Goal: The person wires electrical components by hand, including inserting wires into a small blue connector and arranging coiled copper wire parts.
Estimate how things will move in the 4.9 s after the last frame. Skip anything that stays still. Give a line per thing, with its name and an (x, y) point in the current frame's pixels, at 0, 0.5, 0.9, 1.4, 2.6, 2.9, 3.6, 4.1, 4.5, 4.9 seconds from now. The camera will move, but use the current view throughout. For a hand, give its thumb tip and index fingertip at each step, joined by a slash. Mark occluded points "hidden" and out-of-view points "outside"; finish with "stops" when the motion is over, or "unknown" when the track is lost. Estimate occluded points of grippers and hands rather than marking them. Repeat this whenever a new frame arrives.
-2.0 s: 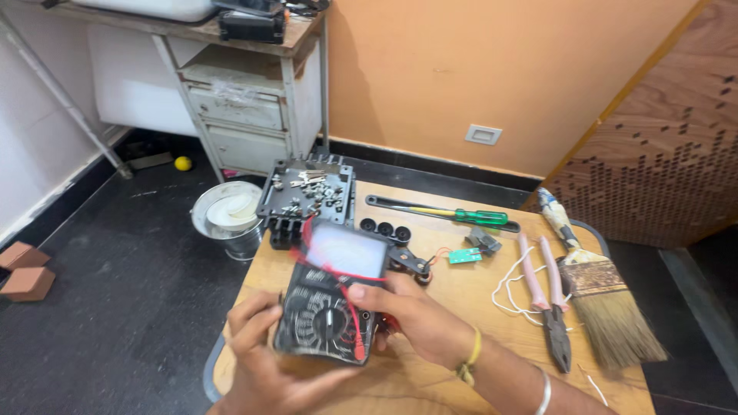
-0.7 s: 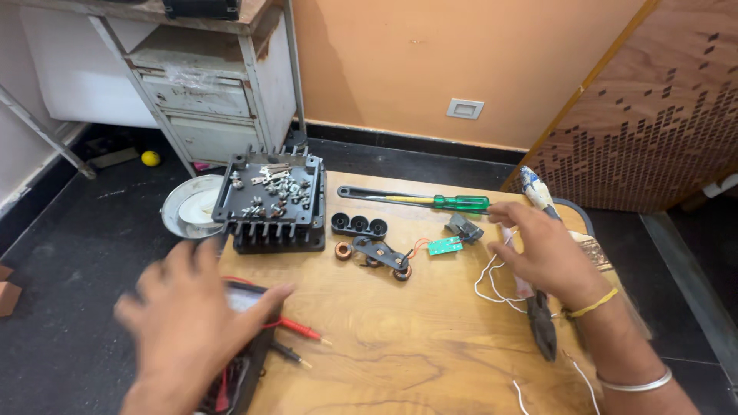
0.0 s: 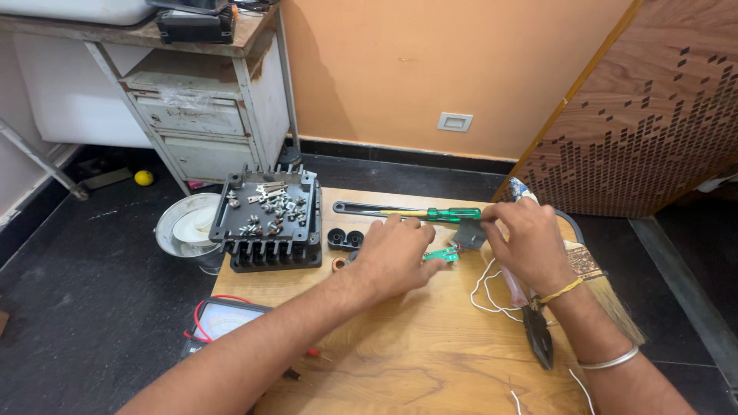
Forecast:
dark grey insulating wrap: (469, 235) (486, 209) (482, 218) (485, 233) (449, 282) (442, 282) (435, 290) (480, 295) (492, 301) (494, 293)
looped white string: (485, 293) (485, 293) (485, 293) (485, 293) (495, 251) (497, 250) (500, 250) (501, 250) (489, 268) (483, 274)
left hand: (444, 264)/(428, 244) (477, 237)/(455, 229) (479, 236)/(449, 211) (471, 233)/(464, 215) (439, 276)/(418, 280) (443, 283)/(423, 288) (435, 294)/(441, 293) (473, 312)/(466, 302) (457, 281)/(459, 250) (436, 255)/(429, 236)
right hand: (485, 229)/(487, 222) (504, 211)/(513, 206) (501, 223)/(510, 231) (491, 243)/(510, 243) (472, 281)/(482, 265) (466, 280)/(475, 260) (476, 276)/(480, 266) (509, 268)/(502, 267) (509, 269)/(510, 264) (502, 262)/(502, 260)

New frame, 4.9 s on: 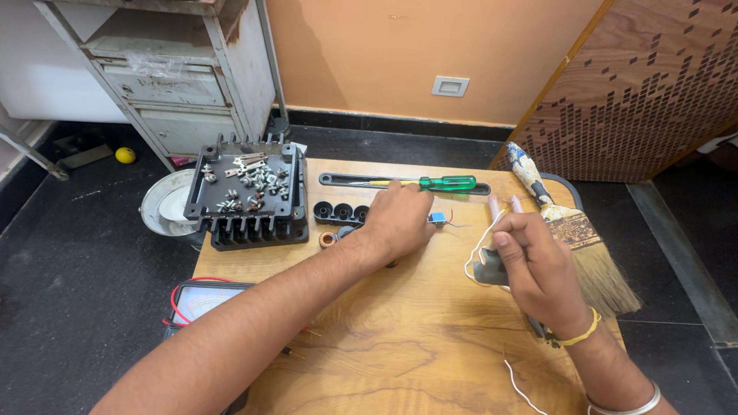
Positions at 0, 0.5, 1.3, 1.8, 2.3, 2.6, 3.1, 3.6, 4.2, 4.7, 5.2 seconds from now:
dark grey insulating wrap: (490, 267) (478, 255) (462, 254) (438, 227) (407, 222) (409, 222) (408, 222) (420, 222) stops
small circuit board with blue connector: (436, 218) (446, 221) (438, 207) (432, 191) (417, 180) (415, 182) (421, 178) (431, 181) (431, 184) stops
looped white string: (479, 248) (491, 262) stops
left hand: (431, 228)/(423, 209) (446, 234)/(433, 211) (450, 224)/(438, 197) (421, 204)/(426, 193) (412, 192)/(406, 183) (411, 196)/(405, 184) (416, 190)/(407, 184) (426, 193)/(419, 180) (424, 199)/(423, 177) stops
right hand: (499, 234)/(499, 232) (481, 226)/(483, 220) (469, 224)/(472, 221) (463, 193)/(450, 192) (438, 183)/(437, 184) (442, 182)/(441, 181) (434, 186)/(431, 188) (448, 186)/(443, 187) (453, 185)/(448, 186) (452, 183)/(447, 184) (443, 184)/(445, 184)

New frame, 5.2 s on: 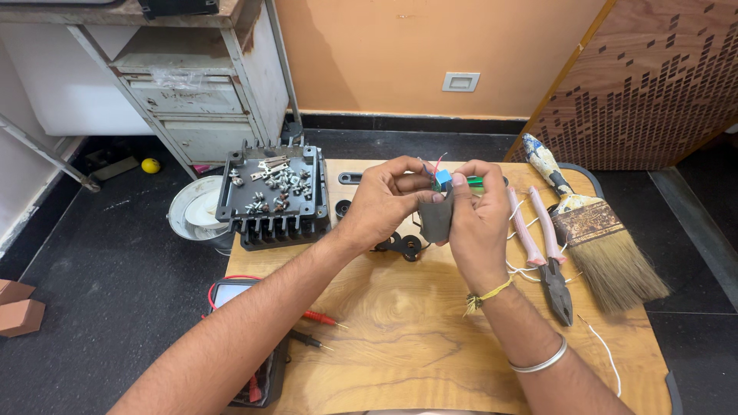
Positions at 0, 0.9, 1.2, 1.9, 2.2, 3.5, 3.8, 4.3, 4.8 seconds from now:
dark grey insulating wrap: (435, 216) (439, 216) (437, 214) (443, 199) (445, 200) (448, 186) (448, 188) (436, 170) (426, 175)
small circuit board with blue connector: (443, 180) (442, 183) (440, 181) (449, 170) (449, 170) (442, 172) (440, 175) (426, 161) (424, 162)
left hand: (435, 196)/(436, 174) (434, 197)/(431, 190) (434, 196)/(432, 190) (410, 164)/(431, 177) (427, 183)/(426, 193) (431, 180)/(439, 182) (444, 190)/(446, 183) (429, 167)/(431, 166) (431, 173)/(429, 168)
right hand: (456, 177)/(458, 177) (451, 189)/(447, 183) (451, 186)/(448, 181) (458, 176)/(448, 165) (467, 172)/(451, 168) (458, 172)/(447, 169) (451, 176)/(446, 172) (482, 161)/(486, 151) (435, 189)/(438, 168)

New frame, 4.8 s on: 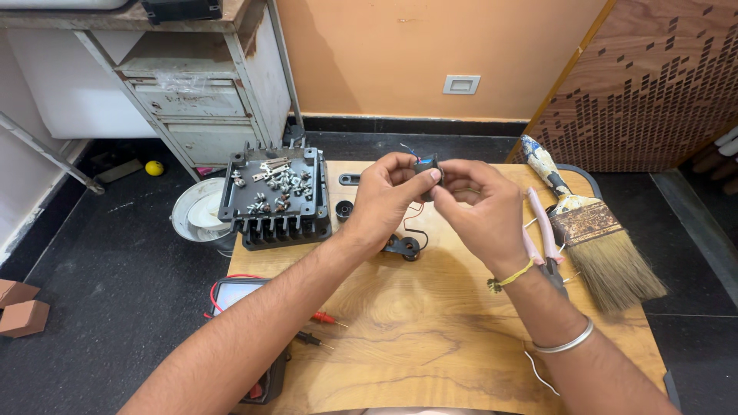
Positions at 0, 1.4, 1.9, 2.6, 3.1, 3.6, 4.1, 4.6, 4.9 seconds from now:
dark grey insulating wrap: (428, 175) (434, 176) (430, 176) (436, 181) (439, 179) (440, 192) (440, 186) (445, 193) (444, 193)
left hand: (433, 173)/(431, 168) (425, 157)/(435, 169) (421, 168)/(429, 176) (432, 175)/(435, 178) (434, 183)/(432, 170) (432, 181)/(443, 174) (439, 188)/(438, 169) (433, 183)/(434, 171) (432, 183)/(431, 173)
right hand: (437, 189)/(440, 168) (438, 190)/(440, 181) (444, 193)/(448, 183) (448, 181)/(442, 168) (444, 190)/(441, 171) (445, 180)/(441, 167) (443, 187)/(445, 175) stops

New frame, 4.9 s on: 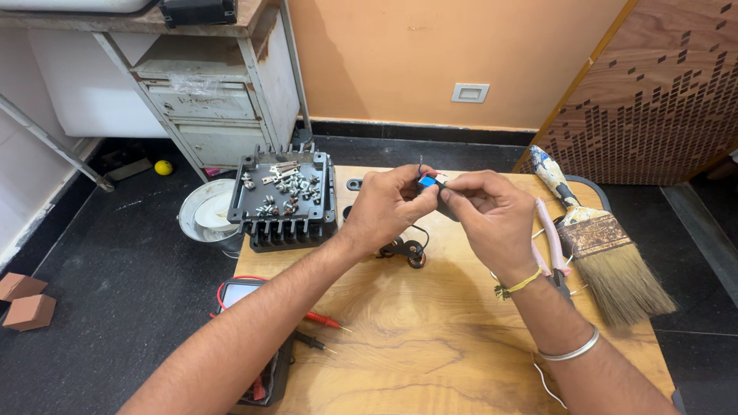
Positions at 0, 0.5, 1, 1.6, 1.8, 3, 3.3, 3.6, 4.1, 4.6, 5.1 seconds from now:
dark grey insulating wrap: (446, 202) (448, 198) (439, 191) (430, 197) (428, 200) (437, 192) (434, 187) (427, 185) (424, 187) (427, 191) (427, 196)
small circuit board with blue connector: (429, 181) (433, 177) (429, 175) (426, 179) (428, 181) (434, 183) (426, 175) (416, 171) (412, 175) (415, 179) (419, 187)
left hand: (435, 191)/(434, 181) (437, 185)/(442, 171) (436, 183)/(429, 180) (431, 188)/(432, 173) (427, 186)/(431, 179) (443, 203)/(438, 175) (433, 186)/(432, 185) (416, 178)/(424, 175) (410, 179)/(422, 177) (416, 190)/(422, 179) (418, 195)/(425, 185)
right hand: (446, 194)/(449, 185) (446, 198)/(467, 179) (431, 204)/(457, 183) (435, 194)/(454, 193) (431, 193)/(454, 188) (437, 198)/(448, 180) (435, 207)/(439, 179) (440, 200)/(442, 185) (434, 201)/(440, 187) (433, 205)/(436, 190) (435, 214)/(442, 208)

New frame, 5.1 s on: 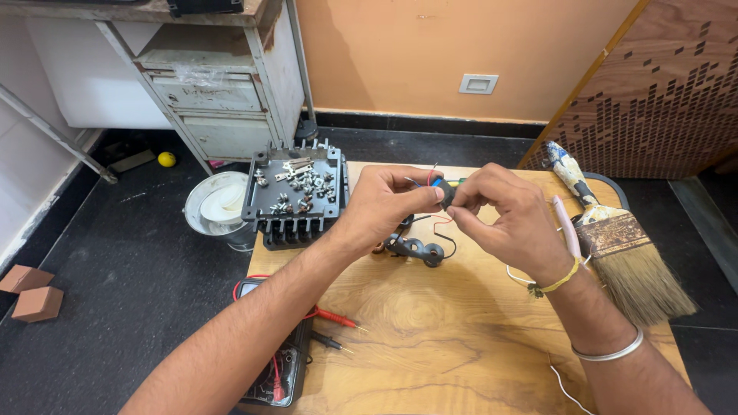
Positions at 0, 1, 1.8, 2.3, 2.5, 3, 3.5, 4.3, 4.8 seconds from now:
dark grey insulating wrap: (445, 194) (452, 198) (454, 199) (457, 197) (457, 197) (457, 197) (460, 194) stops
small circuit board with blue connector: (437, 183) (442, 185) (444, 186) (448, 184) (447, 183) (447, 186) (448, 183) (449, 183) (455, 184)
left hand: (437, 192)/(443, 182) (439, 195)/(446, 179) (443, 197)/(451, 184) (446, 197)/(451, 182) (444, 194)/(451, 181) (448, 198)/(454, 179) (449, 196)/(453, 180) (453, 196)/(452, 180) (458, 198)/(457, 183)
right hand: (454, 212)/(461, 206) (452, 212)/(457, 199) (457, 212)/(463, 203) (457, 210)/(473, 207) (459, 209)/(466, 199) (459, 210)/(470, 208) (461, 203)/(469, 200) (467, 201)/(472, 190) (469, 199)/(479, 196)

